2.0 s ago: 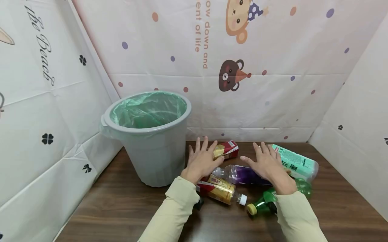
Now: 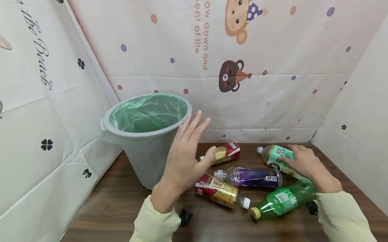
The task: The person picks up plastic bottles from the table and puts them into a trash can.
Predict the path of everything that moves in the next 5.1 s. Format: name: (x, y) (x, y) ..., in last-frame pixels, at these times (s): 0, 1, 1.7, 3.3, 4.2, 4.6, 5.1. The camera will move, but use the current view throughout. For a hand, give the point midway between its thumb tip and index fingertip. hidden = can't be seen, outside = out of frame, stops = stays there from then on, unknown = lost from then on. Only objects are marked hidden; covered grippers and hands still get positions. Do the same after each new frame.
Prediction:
clear bottle with mint-green label: (283, 159) (283, 159) (283, 159) (278, 156) (275, 153) (275, 150) (271, 143)
left hand: (213, 134) (136, 115) (97, 120) (110, 121) stops
right hand: (290, 153) (300, 157) (301, 158) (294, 159) (294, 158) (295, 153) (293, 146)

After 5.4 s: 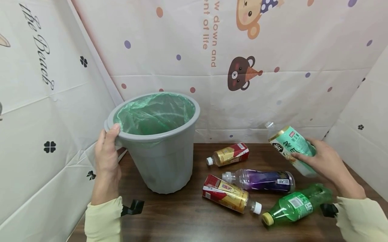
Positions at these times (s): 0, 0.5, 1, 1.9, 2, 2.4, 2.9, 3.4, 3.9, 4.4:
clear bottle with mint-green label: (293, 147) (290, 146) (286, 143) (268, 133) (264, 132) (251, 130) (234, 127) (230, 125) (220, 111) (202, 90)
right hand: (303, 146) (300, 144) (297, 140) (279, 132) (274, 131) (261, 129) (243, 126) (238, 125) (229, 111) (212, 90)

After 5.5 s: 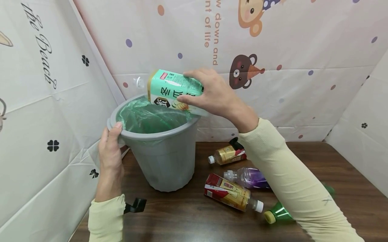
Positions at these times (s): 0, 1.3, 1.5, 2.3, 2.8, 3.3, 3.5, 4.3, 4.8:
clear bottle with mint-green label: (173, 91) (163, 96) (163, 96) (147, 128) stops
right hand: (181, 87) (166, 91) (166, 90) (180, 94) (203, 106) (222, 124) (225, 132) (229, 165) (226, 178)

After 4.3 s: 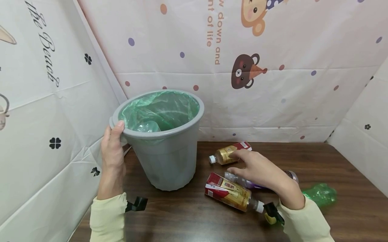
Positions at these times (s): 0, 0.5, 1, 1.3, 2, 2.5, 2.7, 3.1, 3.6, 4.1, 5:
bottle with red and gold label: (232, 192) (232, 192) (232, 192) (230, 193) (229, 193) (229, 193) (228, 193) (225, 190) (224, 179) (227, 168) (224, 155)
right hand: (230, 165) (227, 178) (226, 183) (225, 187) (224, 190) (223, 190) (223, 191) (220, 186) (222, 172) (229, 157) (230, 143)

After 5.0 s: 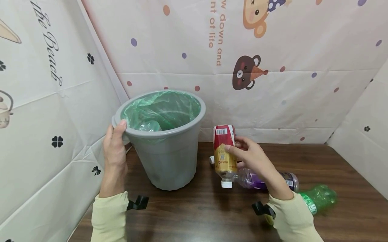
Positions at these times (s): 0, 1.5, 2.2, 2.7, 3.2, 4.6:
bottle with red and gold label: (225, 155) (221, 122) (213, 109) (207, 104) (205, 104) (201, 192)
right hand: (231, 144) (230, 113) (222, 98) (215, 92) (212, 91) (191, 144)

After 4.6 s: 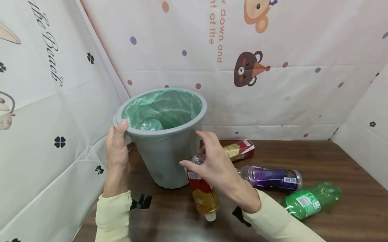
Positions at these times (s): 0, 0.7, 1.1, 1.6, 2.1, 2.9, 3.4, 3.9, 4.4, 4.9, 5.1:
bottle with red and gold label: (203, 190) (212, 139) (211, 122) (205, 109) (200, 103) (187, 104) hidden hidden hidden hidden hidden
right hand: (192, 143) (229, 95) (231, 85) (231, 79) (232, 78) (217, 78) (217, 81) (223, 90) (231, 105) (248, 118) (257, 122)

